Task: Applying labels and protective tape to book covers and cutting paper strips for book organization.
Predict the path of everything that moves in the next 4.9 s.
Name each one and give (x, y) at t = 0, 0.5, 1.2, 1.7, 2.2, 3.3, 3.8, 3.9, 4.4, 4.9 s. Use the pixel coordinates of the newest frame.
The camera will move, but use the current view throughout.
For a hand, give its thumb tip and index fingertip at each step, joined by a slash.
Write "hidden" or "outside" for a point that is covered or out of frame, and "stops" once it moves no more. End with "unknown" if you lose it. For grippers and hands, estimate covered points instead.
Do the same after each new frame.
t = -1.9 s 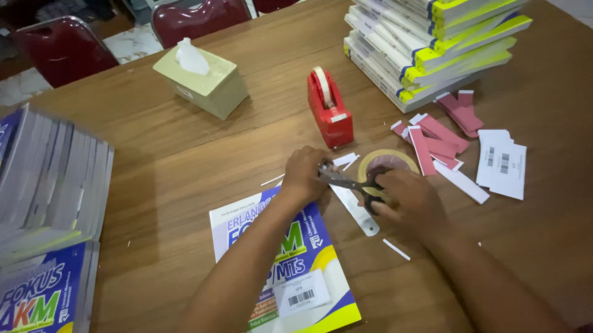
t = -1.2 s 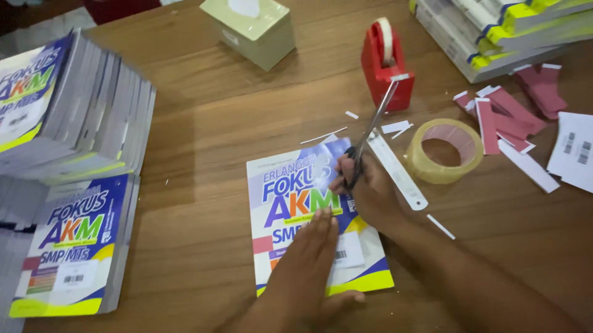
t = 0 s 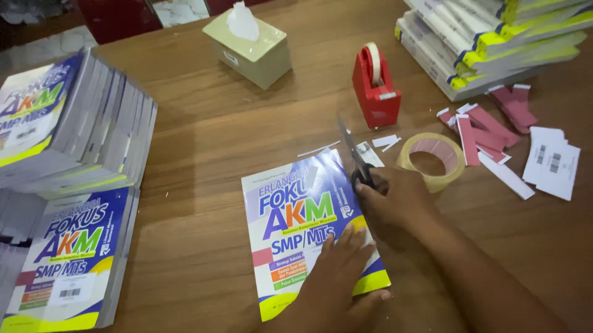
roll of wide clear tape: (431, 162) (431, 162) (360, 173) (338, 198) (332, 227) (356, 270) (348, 268) (353, 266) (354, 211) (350, 207)
left hand: (386, 298)/(374, 247) (347, 258)/(325, 208) (290, 197)/(282, 168) (330, 223)/(317, 193) (304, 208)/(303, 210) (286, 267)/(283, 262) (280, 282)/(276, 283) (282, 283)/(278, 283) (271, 221)/(268, 225) (271, 220)/(270, 223)
right hand: (364, 191)/(362, 185) (364, 189)/(372, 192) (372, 210)/(371, 189) (352, 237)/(348, 222) (345, 256)/(333, 214) (406, 292)/(400, 231) unknown

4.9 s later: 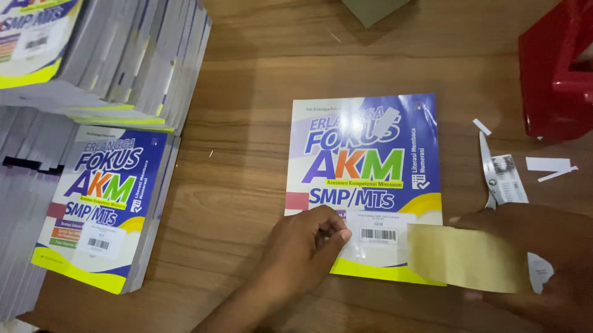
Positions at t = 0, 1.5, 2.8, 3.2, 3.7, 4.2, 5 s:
black-handled scissors: (491, 185) (491, 185) (491, 185) (491, 185) (491, 185) (491, 185) (544, 207)
roll of wide clear tape: (466, 258) (463, 250) (473, 255) (487, 250) (474, 241) (486, 251) (486, 251)
left hand: (344, 237)/(341, 239) (347, 238)/(337, 232) outside/(375, 232) outside/(382, 230) outside/(403, 230) outside/(397, 239) (415, 320)/(399, 254)
right hand: (472, 300)/(461, 229) (465, 301)/(460, 228) (488, 273)/(478, 240) (512, 275)/(497, 230) (487, 267)/(473, 216) (588, 235)/(592, 229) (556, 247)/(568, 238)

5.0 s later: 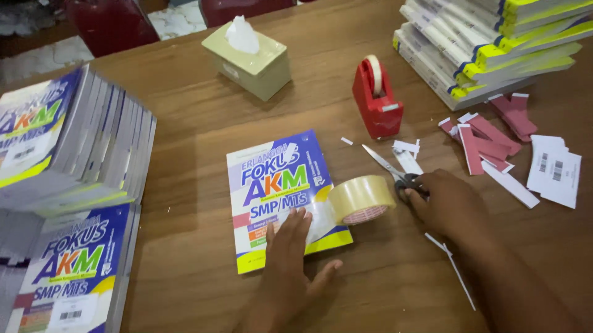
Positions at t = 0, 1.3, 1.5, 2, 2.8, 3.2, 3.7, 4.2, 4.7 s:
black-handled scissors: (398, 176) (372, 273) (371, 268) (364, 264) (362, 260) (363, 260) (366, 254) (415, 225) (396, 191)
roll of wide clear tape: (359, 200) (361, 194) (361, 193) (356, 193) (356, 192) (356, 191) (342, 145) (337, 139) (265, 175)
left hand: (338, 265)/(310, 218) (341, 189)/(340, 194) (341, 186)/(341, 192) (340, 187)/(339, 192) (340, 188)/(340, 192) (341, 187)/(343, 190) (320, 156)/(326, 153) (319, 153)/(322, 149) (274, 197)/(274, 187)
right hand: (410, 195)/(418, 190) (380, 301)/(381, 316) (377, 295)/(379, 310) (366, 284)/(368, 299) (360, 277)/(364, 294) (360, 281)/(364, 293) (371, 269)/(366, 282) (416, 261)/(431, 216) (393, 230)/(407, 218)

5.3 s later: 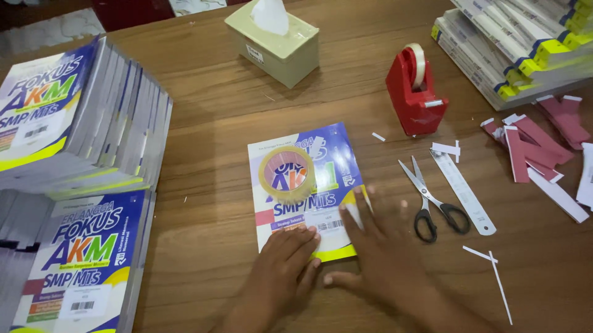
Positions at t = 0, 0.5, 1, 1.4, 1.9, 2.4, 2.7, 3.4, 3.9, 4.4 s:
roll of wide clear tape: (287, 173) (287, 173) (287, 173) (287, 173) (287, 173) (287, 173) (287, 173) (352, 121) (378, 93) (375, 95)
left hand: (319, 263)/(319, 239) (341, 269)/(323, 219) (335, 271)/(335, 244) (336, 269)/(331, 253) (341, 274)/(329, 259) (339, 276)/(330, 249) (334, 278)/(319, 279) (311, 257)/(300, 232) (315, 254)/(308, 220) (316, 254)/(313, 213)
right hand: (324, 282)/(345, 208) (343, 263)/(366, 203) (351, 263)/(354, 213) (356, 262)/(347, 224) (342, 267)/(331, 231) (348, 269)/(355, 248) (352, 248)/(354, 222) (353, 145)/(340, 131) (376, 114)/(370, 101) (323, 212)/(337, 160)

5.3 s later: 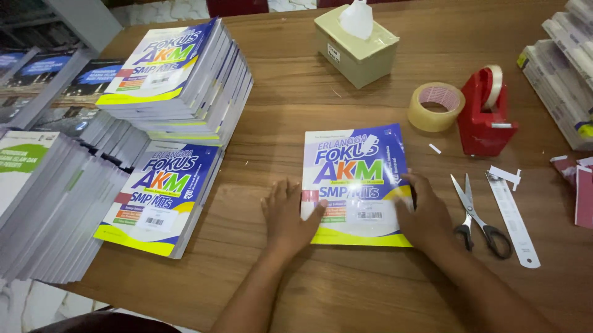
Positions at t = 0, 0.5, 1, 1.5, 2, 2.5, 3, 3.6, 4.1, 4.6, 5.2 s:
Fokus AKM book with barcode label: (357, 184) (353, 173) (327, 185) (317, 219) (226, 223) (155, 196) (159, 190) (164, 186) (160, 187) (154, 195) (154, 195)
left hand: (322, 206)/(301, 186) (306, 218)/(292, 188) (266, 224)/(257, 204) (242, 249)/(250, 259) (148, 280)/(140, 253) (139, 255)/(116, 242) (134, 252)/(101, 234) (179, 254)/(123, 219) (172, 247)/(153, 224) (231, 268)/(227, 256) (384, 215)/(385, 191)
right hand: (394, 200)/(404, 175) (383, 214)/(407, 172) (386, 215)/(381, 197) (370, 236)/(362, 221) (269, 236)/(267, 229) (207, 228)/(210, 184) (191, 249)/(167, 205) (184, 252)/(164, 201) (183, 250)/(166, 201) (217, 232)/(203, 201) (395, 198)/(393, 179)

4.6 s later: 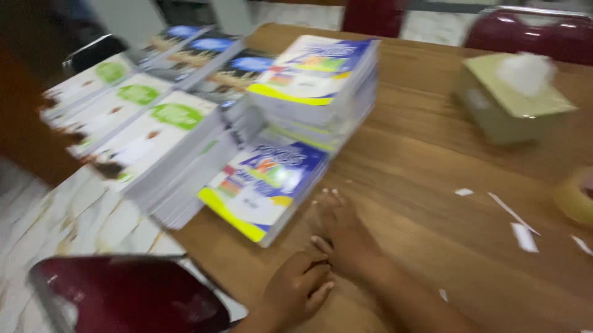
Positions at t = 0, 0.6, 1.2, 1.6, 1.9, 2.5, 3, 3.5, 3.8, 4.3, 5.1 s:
Fokus AKM book without label: hidden outside outside outside outside outside outside outside outside (479, 268) (474, 277)
left hand: (330, 283)/(330, 271) (511, 305)/(522, 279) outside outside outside outside outside (522, 186)/(578, 232) (378, 282)/(385, 268) (413, 254)/(405, 243) (485, 332)/(493, 284)
right hand: (316, 240)/(316, 207) (531, 292)/(531, 268) outside outside outside outside outside outside outside outside/(545, 316) outside/(535, 312)

